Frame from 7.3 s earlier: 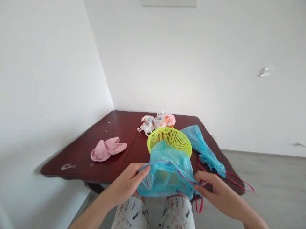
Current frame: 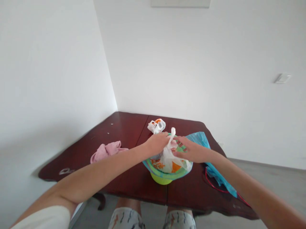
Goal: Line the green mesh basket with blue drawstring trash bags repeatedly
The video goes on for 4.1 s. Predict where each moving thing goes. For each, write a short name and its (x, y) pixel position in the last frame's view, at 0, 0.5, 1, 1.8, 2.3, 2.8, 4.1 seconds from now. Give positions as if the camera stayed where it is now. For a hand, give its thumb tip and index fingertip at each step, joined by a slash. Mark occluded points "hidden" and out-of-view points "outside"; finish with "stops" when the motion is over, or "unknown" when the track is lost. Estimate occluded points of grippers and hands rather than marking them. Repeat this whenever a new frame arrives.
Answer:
blue drawstring trash bag: (160, 172) (160, 172) (160, 172) (165, 164) stops
crumpled white and orange plastic bag: (171, 158) (166, 168) (164, 170) (165, 159) stops
left hand: (165, 143)/(168, 143) (159, 163)/(163, 158) (159, 166)/(163, 164) (139, 174)/(146, 172) (142, 170)/(148, 170) (148, 162)/(150, 163) (138, 160)/(141, 160)
right hand: (174, 154)/(171, 143) (175, 171)/(169, 166) (171, 181)/(170, 177) (193, 174)/(191, 165) (196, 178)/(188, 173) (190, 175)/(185, 175) (195, 165)/(191, 161)

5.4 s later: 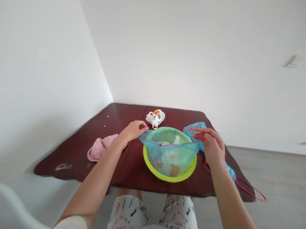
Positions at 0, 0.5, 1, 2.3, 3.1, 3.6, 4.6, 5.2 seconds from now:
blue drawstring trash bag: (170, 154) (169, 150) (167, 147) (166, 148) (163, 149) (162, 153) (164, 153) (163, 147)
left hand: (150, 129)/(146, 129) (144, 114)/(142, 115) (147, 109)/(144, 110) (149, 122)/(144, 112) (165, 116)/(166, 109) unknown
right hand: (204, 133)/(198, 130) (198, 129)/(198, 127) (191, 128)/(190, 127) (194, 136)/(193, 132) (172, 119)/(170, 116) (173, 115)/(168, 111) (174, 113)/(167, 119) (192, 120)/(190, 131)

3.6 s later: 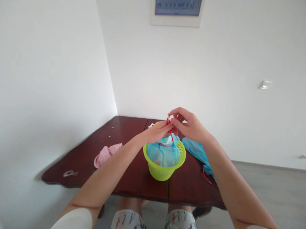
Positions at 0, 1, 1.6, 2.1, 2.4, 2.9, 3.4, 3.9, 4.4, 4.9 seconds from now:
blue drawstring trash bag: (164, 152) (165, 153) (165, 149) (168, 151) (166, 153) (167, 153) (179, 119) (175, 128) stops
right hand: (171, 121)/(168, 119) (172, 120)/(167, 126) (186, 126)/(185, 136) (179, 138)/(177, 144) (162, 156)/(166, 138) (171, 142)/(167, 139) (191, 101)/(192, 95) (178, 119)/(175, 118) (171, 139)/(172, 134) (174, 139)/(172, 133)

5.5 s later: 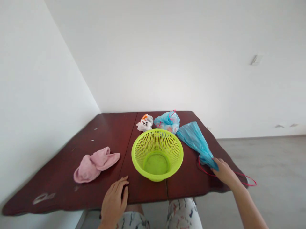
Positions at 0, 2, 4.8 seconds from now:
blue drawstring trash bag: (197, 142) (196, 154) (204, 162)
pink cloth: (96, 165) (99, 150) (105, 201)
left hand: (126, 188)/(128, 184) (94, 146)/(93, 141) (113, 180)/(108, 135)
right hand: (214, 170)/(211, 162) (198, 165)/(202, 164) (119, 182)/(104, 182)

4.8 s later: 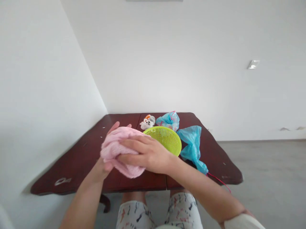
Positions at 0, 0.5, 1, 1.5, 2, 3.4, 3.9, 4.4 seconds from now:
blue drawstring trash bag: (192, 146) (192, 146) (191, 147) (201, 128) (142, 131) hidden (165, 115) (153, 114)
pink cloth: (124, 151) (106, 160) (93, 167) (83, 171) stops
right hand: (128, 157)/(118, 155) (168, 172)/(166, 159) (197, 163)/(198, 164) (205, 104)/(207, 113) (132, 148)/(130, 101) unknown

